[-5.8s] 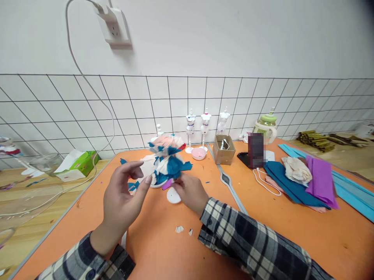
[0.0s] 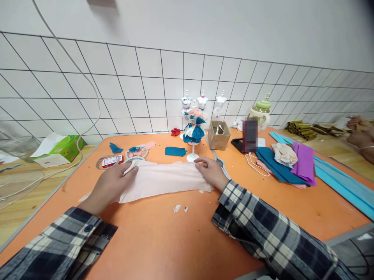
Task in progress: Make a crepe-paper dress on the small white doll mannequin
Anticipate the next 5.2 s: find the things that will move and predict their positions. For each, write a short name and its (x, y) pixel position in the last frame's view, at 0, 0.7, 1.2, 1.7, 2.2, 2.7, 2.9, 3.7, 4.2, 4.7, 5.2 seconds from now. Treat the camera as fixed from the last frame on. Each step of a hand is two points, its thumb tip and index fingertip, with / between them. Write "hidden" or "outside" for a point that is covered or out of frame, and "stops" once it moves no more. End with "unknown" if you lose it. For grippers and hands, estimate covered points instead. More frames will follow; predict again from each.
pale pink crepe paper sheet: (162, 180) (159, 190) (141, 172) (139, 179) (141, 180) (144, 180) (147, 183) (147, 185) (143, 194) (149, 191) (137, 191)
small pale paper scrap: (176, 208) (176, 208) (176, 208) (176, 208) (163, 240) hidden hidden hidden hidden hidden hidden
small pale paper scrap with dark spot: (186, 208) (186, 208) (186, 208) (186, 208) (171, 238) hidden hidden hidden hidden hidden hidden
left hand: (135, 168)/(135, 169) (169, 177)/(168, 178) (144, 161)/(145, 160) (145, 161)/(146, 161) (146, 162)/(147, 161) (150, 163)/(150, 164) (155, 164)/(154, 169) (158, 169)/(159, 175) (149, 174)/(143, 182) (150, 178)/(148, 180) (169, 191)/(174, 173)
right hand: (195, 166)/(194, 164) (181, 185)/(176, 171) (193, 180)/(191, 173) (184, 237)/(185, 239) (172, 241)/(160, 233) (170, 235)/(166, 240) (189, 177)/(181, 182) (205, 150)/(204, 142) (196, 170)/(190, 167) (195, 170)/(190, 173) (186, 179)/(184, 179)

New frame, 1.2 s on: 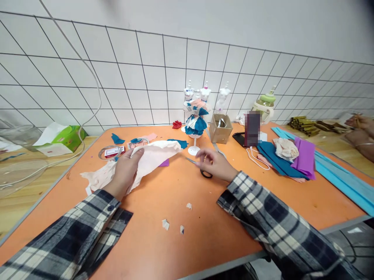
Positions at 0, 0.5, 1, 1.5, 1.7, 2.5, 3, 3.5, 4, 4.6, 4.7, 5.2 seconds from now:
pale pink crepe paper sheet: (143, 162) (142, 169) (143, 169) (146, 170) (149, 173) (149, 175) (145, 183) (151, 181) (139, 180) (157, 183) (157, 186) (161, 189)
small pale paper scrap with dark spot: (182, 229) (182, 229) (172, 224) hidden hidden hidden hidden hidden hidden hidden hidden hidden
left hand: (147, 151)/(147, 150) (147, 151)/(148, 151) (148, 152)/(149, 152) (152, 153)/(152, 154) (157, 155)/(156, 159) (160, 159)/(160, 165) (151, 164)/(145, 172) (152, 169)/(150, 170) (170, 181)/(175, 165) (170, 170)/(168, 173) (170, 171)/(167, 174) (172, 185)/(173, 176)
right hand: (195, 171)/(193, 164) (185, 223)/(186, 225) (173, 226)/(162, 219) (171, 221)/(167, 225) (191, 168)/(183, 172) (207, 142)/(206, 134) (198, 162)/(192, 159) (196, 162)/(191, 165) (188, 170)/(185, 170) (194, 157)/(188, 158) (182, 185)/(181, 164) (196, 159)/(193, 157)

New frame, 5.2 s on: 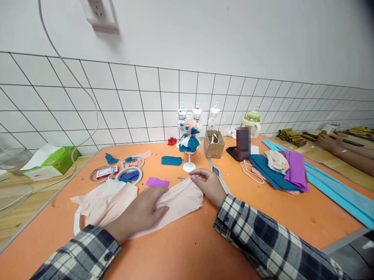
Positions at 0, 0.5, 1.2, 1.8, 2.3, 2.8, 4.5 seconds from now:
pale pink crepe paper sheet: (155, 212) (153, 203) (143, 187) (137, 177) (133, 182) (138, 185) hidden
black-handled scissors: (182, 179) (182, 179) (194, 184) (194, 185) (182, 198) (177, 210) (178, 207)
left hand: (167, 206)/(168, 196) (165, 192)/(166, 188) unknown
right hand: (191, 177)/(188, 175) (199, 167)/(193, 163) (197, 182)/(196, 181) (204, 187)/(200, 186) (178, 205)/(180, 204) (171, 223)/(174, 225) (173, 219)/(176, 221)

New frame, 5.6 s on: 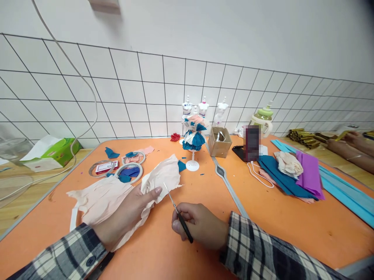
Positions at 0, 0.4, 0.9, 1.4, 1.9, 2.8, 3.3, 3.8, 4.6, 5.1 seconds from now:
left hand: (164, 189)/(167, 181) (167, 189)/(169, 175) (166, 188)/(167, 177) (168, 185)/(166, 173) (167, 184)/(159, 169) (167, 183)/(162, 168) (169, 187)/(167, 172) (165, 183)/(159, 170) stops

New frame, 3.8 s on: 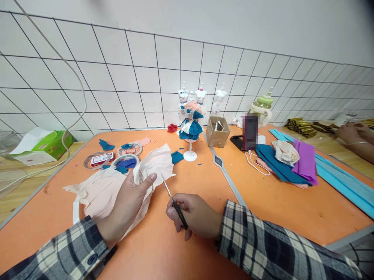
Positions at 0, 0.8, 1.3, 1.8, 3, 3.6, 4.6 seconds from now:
left hand: (160, 171)/(154, 159) (164, 174)/(156, 161) (165, 175)/(157, 161) (164, 175)/(158, 162) (169, 180)/(163, 163) (166, 178)/(164, 163) (162, 176)/(157, 164)

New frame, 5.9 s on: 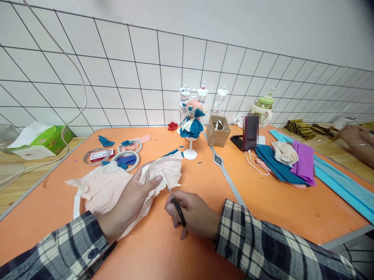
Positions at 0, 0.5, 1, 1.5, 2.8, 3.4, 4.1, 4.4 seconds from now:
pale pink crepe paper sheet: (127, 185) (127, 185) (128, 186) (129, 186) (137, 192) stops
left hand: (165, 175)/(161, 161) (165, 175)/(161, 161) (166, 177)/(160, 160) (167, 178)/(161, 160) (159, 169)/(160, 181) (163, 180)/(169, 182) (163, 181)/(167, 181) (162, 178)/(167, 177)

